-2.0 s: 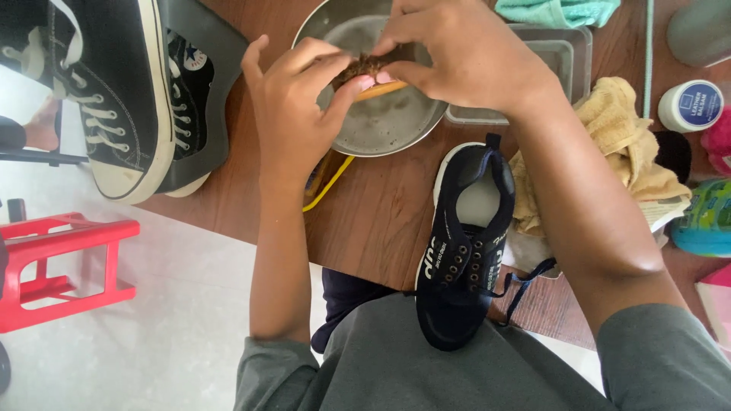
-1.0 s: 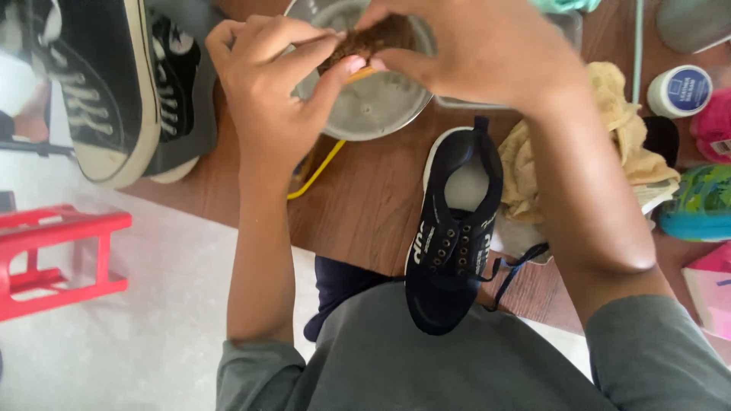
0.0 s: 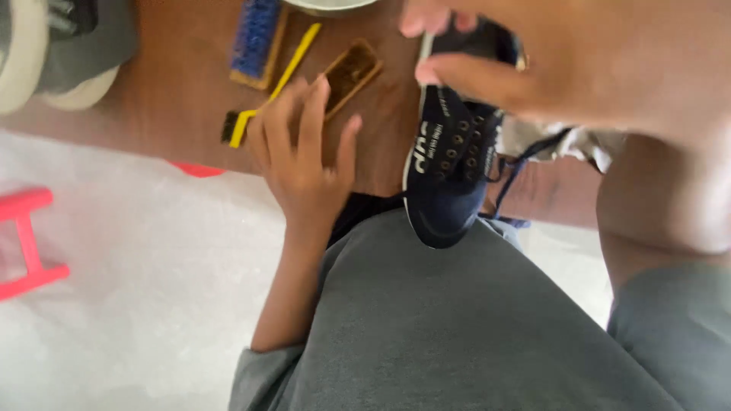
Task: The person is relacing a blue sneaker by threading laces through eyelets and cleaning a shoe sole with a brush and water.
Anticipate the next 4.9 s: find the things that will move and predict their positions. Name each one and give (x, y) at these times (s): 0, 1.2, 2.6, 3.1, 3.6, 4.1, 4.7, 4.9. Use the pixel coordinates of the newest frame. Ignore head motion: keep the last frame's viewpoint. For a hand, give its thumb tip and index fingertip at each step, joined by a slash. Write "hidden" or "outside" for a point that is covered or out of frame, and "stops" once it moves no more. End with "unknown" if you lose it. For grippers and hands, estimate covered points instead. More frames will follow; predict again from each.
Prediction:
navy blue sneaker: (455, 135) (462, 121) (502, 120) (477, 121) (467, 126) stops
navy blue shoelace: (512, 169) (512, 169) (504, 166) (450, 202) (478, 169) (453, 167) (473, 185) (467, 189)
left hand: (358, 120)/(331, 90) (434, 186)/(411, 180) (465, 197)/(469, 181) (475, 167)/(473, 121) (410, 217)/(380, 202) (409, 220)/(416, 221) (447, 247)/(402, 209) (438, 264)/(399, 221)

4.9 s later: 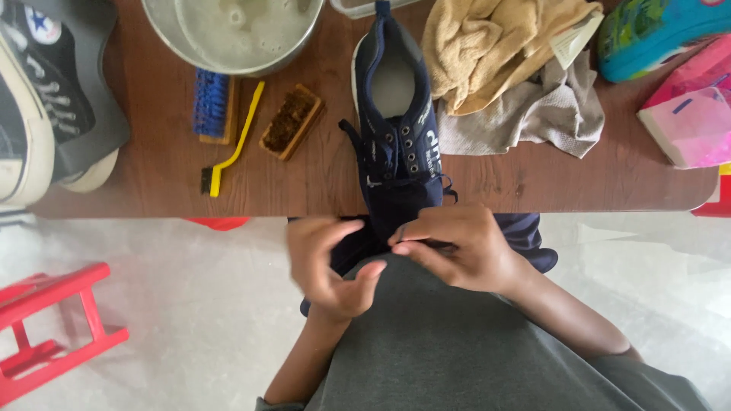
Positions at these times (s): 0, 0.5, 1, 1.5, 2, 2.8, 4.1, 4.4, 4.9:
navy blue shoelace: (411, 186) (405, 183) (404, 183) (357, 138) (355, 135) (415, 168) (444, 157) (430, 165) (441, 171)
left hand: (387, 259)/(349, 226) (402, 235)/(403, 214) (340, 226)/(355, 226) (389, 197)/(390, 188) (389, 203)/(394, 192) (410, 166)/(406, 191) (410, 168)/(414, 166) (409, 170)/(407, 162) (410, 175)/(397, 166)
right hand: (398, 239)/(396, 243) (414, 223)/(404, 218) (494, 168)/(478, 179) (410, 167)/(431, 175) (407, 172)/(433, 172) (430, 164)/(428, 169) (467, 142)/(473, 128) (432, 163)/(432, 156) (489, 149)/(475, 132)

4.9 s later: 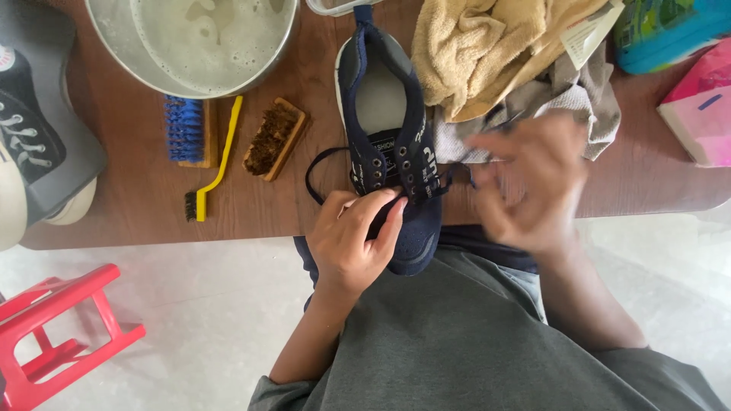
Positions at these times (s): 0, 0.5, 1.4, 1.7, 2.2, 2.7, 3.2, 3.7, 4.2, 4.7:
navy blue shoelace: (437, 187) (438, 182) (438, 193) (443, 188) (420, 191) (462, 154) (432, 190) (427, 199) (437, 190) (422, 182)
left hand: (404, 198)/(388, 192) (405, 198)/(385, 194) (401, 201)/(387, 197) (400, 200)/(391, 198) (402, 202)/(390, 199) (414, 205)/(396, 197) (403, 225)/(400, 230) (412, 256)/(417, 260) (402, 229)/(386, 224) (381, 185)/(367, 204)
right hand: (489, 166)/(473, 146) (473, 145)/(468, 153) (459, 159)/(455, 157) (476, 148)/(459, 163) (417, 182)/(425, 180) (470, 153)/(473, 148) (407, 286)/(417, 283) (417, 245)/(435, 227) (457, 227)/(446, 219) (416, 190)/(409, 183)

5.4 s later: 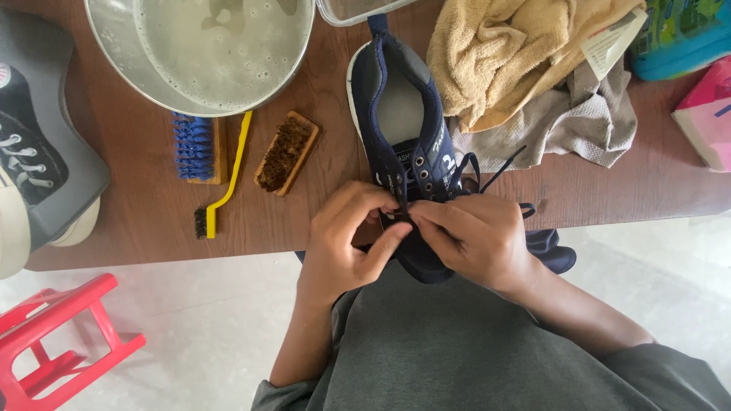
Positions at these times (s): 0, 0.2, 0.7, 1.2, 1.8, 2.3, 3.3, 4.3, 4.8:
navy blue shoelace: (457, 183) (458, 182) (407, 215) (380, 213) (377, 211) (421, 216) (418, 216) (416, 213) (414, 211)
left hand: (410, 220)/(401, 209) (390, 210)/(393, 215) (374, 225)/(371, 204) (288, 209)/(282, 203) (301, 201)/(301, 203) (389, 209)/(387, 213) (374, 219)/(370, 213) (332, 210)/(341, 215) (378, 216)/(365, 195)
right hand: (427, 207)/(415, 207) (426, 209)/(412, 209) (430, 217)/(415, 212) (426, 220)/(419, 213) (427, 215)/(429, 208) (454, 199)/(458, 187) (484, 180)/(482, 162) (523, 171)/(546, 203) (447, 209)/(450, 203)

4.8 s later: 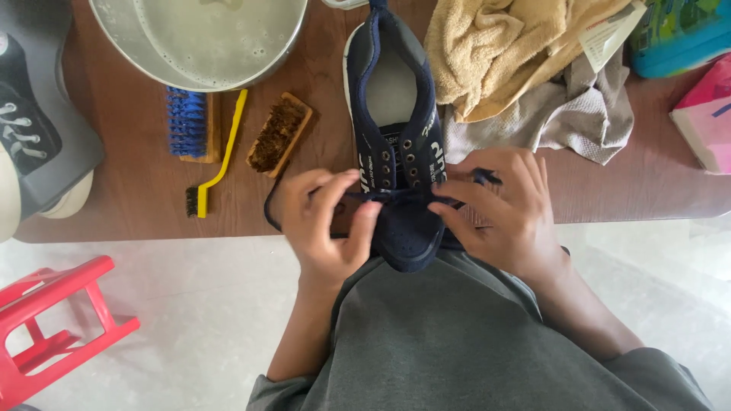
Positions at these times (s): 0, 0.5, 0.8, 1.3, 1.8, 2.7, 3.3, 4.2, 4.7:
navy blue shoelace: (404, 196) (405, 199) (444, 196) (407, 199) (404, 199) (409, 204) (409, 204) (405, 199) (410, 193)
left hand: (368, 199)/(356, 178) (378, 195)/(375, 190) (370, 194)/(370, 192) (381, 193)/(372, 198) (371, 201)/(366, 204) (385, 199)/(377, 160) (351, 166)/(361, 139) (387, 205)/(380, 181) (397, 190)/(399, 185)
right hand: (439, 197)/(441, 190) (438, 214)/(442, 190) (513, 183)/(516, 184) (425, 201)/(438, 185) (433, 207)/(444, 209) (418, 171)/(406, 142) (439, 161)/(436, 139) (430, 209)/(422, 211) (424, 176)/(415, 183)

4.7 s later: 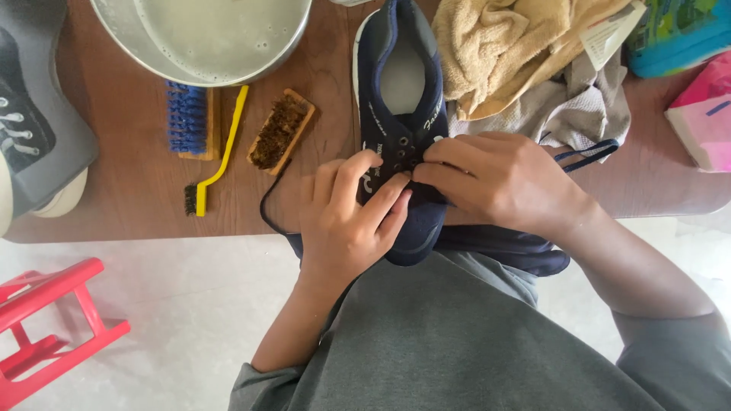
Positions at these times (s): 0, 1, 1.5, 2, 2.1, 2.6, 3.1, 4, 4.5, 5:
navy blue shoelace: (416, 188) (418, 189) (419, 189) (413, 192) (419, 195) (439, 171) (442, 169) (421, 193) (409, 189) (409, 184)
left hand: (402, 186)/(405, 181) (398, 193)/(406, 195) (400, 193)/(381, 183) (371, 193)/(369, 192) (368, 189)/(366, 187) (373, 187)/(365, 199) (391, 193)/(406, 180) (386, 191)/(375, 195) (383, 188)/(374, 198) (364, 181)/(360, 197)
right hand: (431, 171)/(421, 178) (428, 166)/(417, 172) (439, 166)/(431, 174) (431, 170)/(432, 172) (450, 155)/(446, 166) (493, 128)/(501, 113) (513, 126)/(495, 126) (433, 166)/(430, 166) (430, 174)/(433, 144) (451, 166)/(454, 165)

